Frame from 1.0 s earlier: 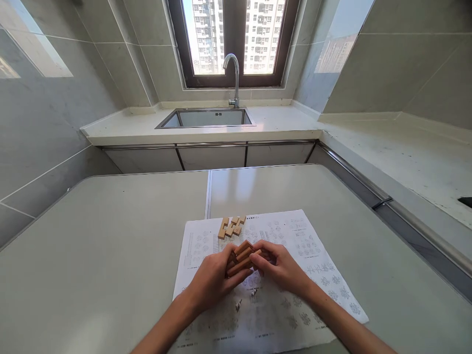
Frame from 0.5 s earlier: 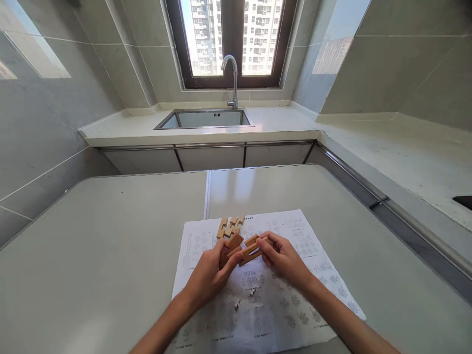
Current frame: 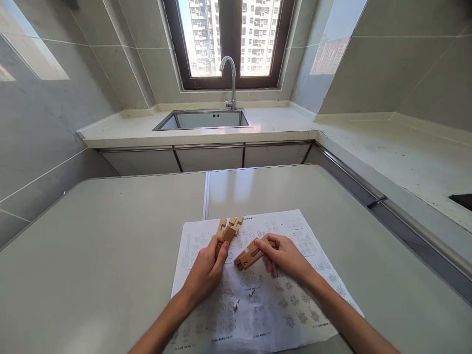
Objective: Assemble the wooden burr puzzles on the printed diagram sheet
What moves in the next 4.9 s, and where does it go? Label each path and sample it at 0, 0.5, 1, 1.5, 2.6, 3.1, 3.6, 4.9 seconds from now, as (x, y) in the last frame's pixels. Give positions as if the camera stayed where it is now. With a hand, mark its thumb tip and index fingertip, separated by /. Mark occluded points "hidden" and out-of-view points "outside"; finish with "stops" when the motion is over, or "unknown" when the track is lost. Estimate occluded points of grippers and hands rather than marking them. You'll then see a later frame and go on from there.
dark flat notched wooden piece: (226, 239) (229, 243) (230, 243) (231, 243) (233, 267) (241, 240) (235, 236) (245, 247)
dark flat wooden piece with oval slot: (251, 260) (251, 260) (258, 266) (258, 271) (261, 261) (258, 267) (269, 228) (253, 240)
dark flat notched wooden piece: (248, 252) (248, 252) (248, 253) (247, 255) (246, 246) (243, 265) stops
left hand: (229, 242)/(229, 253) (227, 236)/(222, 255) (230, 240)/(224, 259) (229, 244)/(230, 252) (237, 265)/(235, 260) (236, 243)/(238, 255) (229, 239)/(234, 244) (238, 251)/(242, 260)
right hand: (254, 239)/(264, 254) (256, 240)/(261, 253) (257, 242)/(260, 251) (254, 242)/(258, 253) (257, 235)/(257, 244) (256, 235)/(255, 247) (262, 226)/(255, 233) (252, 251)/(249, 224)

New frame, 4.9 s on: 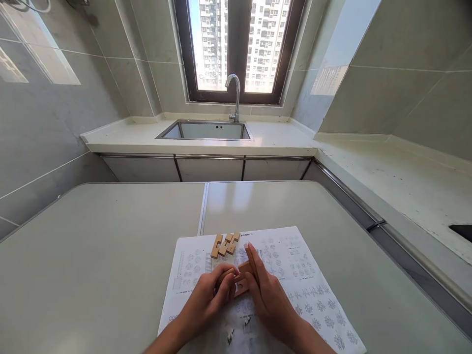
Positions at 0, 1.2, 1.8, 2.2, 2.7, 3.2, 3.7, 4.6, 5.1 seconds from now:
dark flat notched wooden piece: (243, 269) (242, 271) (242, 271) (243, 271) (253, 272) (252, 266) (237, 278) (236, 269) (237, 280)
dark flat wooden piece with oval slot: (251, 262) (250, 263) (250, 263) (251, 262) (244, 270) (245, 266) (244, 266) (238, 267) (242, 282)
dark flat notched wooden piece: (240, 288) (240, 288) (240, 288) (240, 288) (240, 288) (240, 288) (240, 288) (229, 300) (242, 282)
left hand: (235, 275)/(238, 285) (235, 276)/(239, 284) (235, 275)/(240, 282) (236, 276)/(241, 284) (239, 278)/(244, 288) (241, 280)/(240, 295) (238, 277)/(242, 288) (226, 265)/(228, 282) (230, 276)/(236, 288)
right hand: (250, 275)/(248, 243) (250, 276)/(247, 245) (249, 275)/(245, 246) (250, 274)/(248, 245) (245, 281)/(239, 250) (248, 278)/(239, 252) (247, 281)/(242, 250) (238, 308)/(240, 299) (245, 286)/(245, 290)

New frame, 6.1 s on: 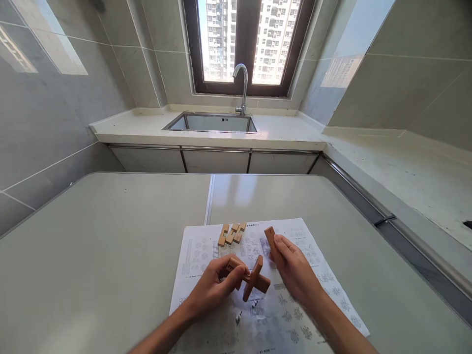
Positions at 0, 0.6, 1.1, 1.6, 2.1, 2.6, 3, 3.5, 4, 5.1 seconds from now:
dark flat notched wooden piece: (249, 276) (245, 271) (244, 273) (244, 272) (244, 272) (241, 264) (244, 268) (245, 271) (244, 278) (291, 221)
dark flat wooden piece with oval slot: (253, 278) (251, 283) (250, 287) (250, 290) (245, 285) (243, 281) (245, 286) (250, 273) (247, 274) (293, 220)
dark flat notched wooden piece: (274, 246) (266, 257) (263, 270) (264, 272) (252, 274) (249, 270) (251, 277) (242, 288) (235, 285) (290, 223)
left hand: (246, 266)/(245, 281) (250, 267)/(249, 281) (251, 270)/(250, 283) (246, 269)/(248, 283) (241, 261)/(242, 271) (237, 256)/(240, 270) (240, 261)/(242, 275) (237, 258)/(247, 261) (244, 296)/(246, 250) (206, 242)/(192, 260)
right hand: (274, 235)/(272, 248) (270, 246)/(273, 261) (260, 257)/(265, 268) (262, 249)/(254, 255) (256, 255)/(253, 264) (253, 252)/(250, 260) (253, 257)/(253, 266) (249, 261)/(248, 268) (246, 262)/(244, 268) (290, 224)/(285, 221)

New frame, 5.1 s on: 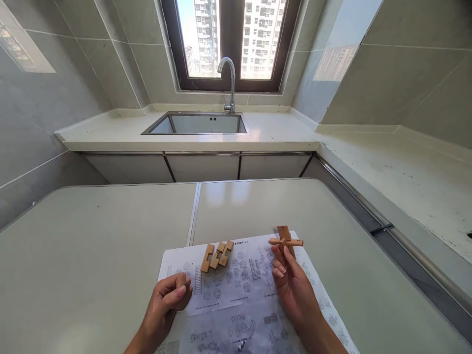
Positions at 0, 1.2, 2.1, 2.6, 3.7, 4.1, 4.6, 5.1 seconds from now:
light notched wooden block: (207, 258) (208, 260) (206, 282) (212, 280) (217, 290) (216, 291) (217, 295) (217, 296)
light notched wooden block: (226, 254) (226, 256) (237, 266) (230, 273) (214, 288) stops
left hand: (184, 282)/(170, 300) (212, 285)/(216, 247) (207, 308)/(206, 265) (216, 301)/(209, 266) (222, 316)/(214, 271) (220, 316)/(217, 270) (221, 325)/(218, 276) (221, 327)/(218, 276)
right hand: (284, 247)/(279, 242) (226, 270)/(226, 259) (251, 269)/(241, 259) (242, 269)/(229, 264) (227, 287)/(219, 285) (223, 292)/(222, 288) stops

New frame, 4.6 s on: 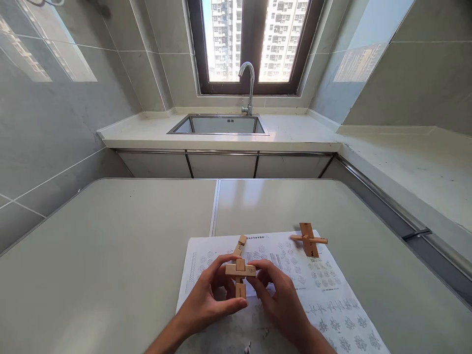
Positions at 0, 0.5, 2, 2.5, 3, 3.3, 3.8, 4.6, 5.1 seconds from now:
light notched wooden block: (240, 278) (240, 279) (223, 253) (223, 253) (224, 254) (227, 256) (227, 257) (236, 270) (239, 278)
light notched wooden block: (240, 246) (240, 246) (239, 248) (240, 260) (240, 270) (245, 264) (245, 265) (249, 272) (247, 276)
light notched wooden block: (240, 270) (241, 272) (222, 249) (222, 248) (223, 250) (225, 251) (226, 252) (236, 262) (237, 270)
left hand: (247, 302)/(242, 260) (247, 304)/(242, 260) (230, 263)/(219, 240) (231, 262)/(219, 241) (231, 264)/(220, 241) (235, 268)/(223, 242) (235, 268)/(223, 243) (244, 287)/(236, 254) (241, 293)/(242, 261)
right hand: (250, 274)/(246, 271) (250, 276)/(247, 272) (244, 282)/(231, 259) (242, 283)/(234, 270) (242, 283)/(240, 278) (249, 276)/(245, 277) (250, 274)/(241, 273) (253, 278)/(246, 269) (255, 280)/(244, 273)

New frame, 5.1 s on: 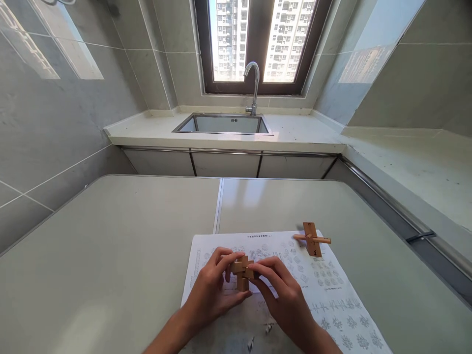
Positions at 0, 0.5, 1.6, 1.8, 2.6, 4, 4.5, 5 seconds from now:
light notched wooden block: (243, 274) (243, 276) (242, 279) (241, 279) (273, 240) (285, 235) stops
light notched wooden block: (251, 272) (248, 275) (245, 276) (244, 278) (274, 246) (286, 239) stops
light notched wooden block: (240, 266) (241, 268) (240, 272) (238, 274) (275, 240) (287, 236) stops
left hand: (244, 289)/(246, 257) (252, 295)/(245, 259) (246, 309)/(246, 259) (244, 305)/(247, 259) (241, 270)/(240, 259) (245, 273)/(246, 284) stops
right hand: (258, 276)/(248, 269) (256, 278)/(248, 271) (255, 278)/(247, 278) (254, 277)/(249, 290) (278, 246)/(278, 256) (262, 254)/(264, 262) stops

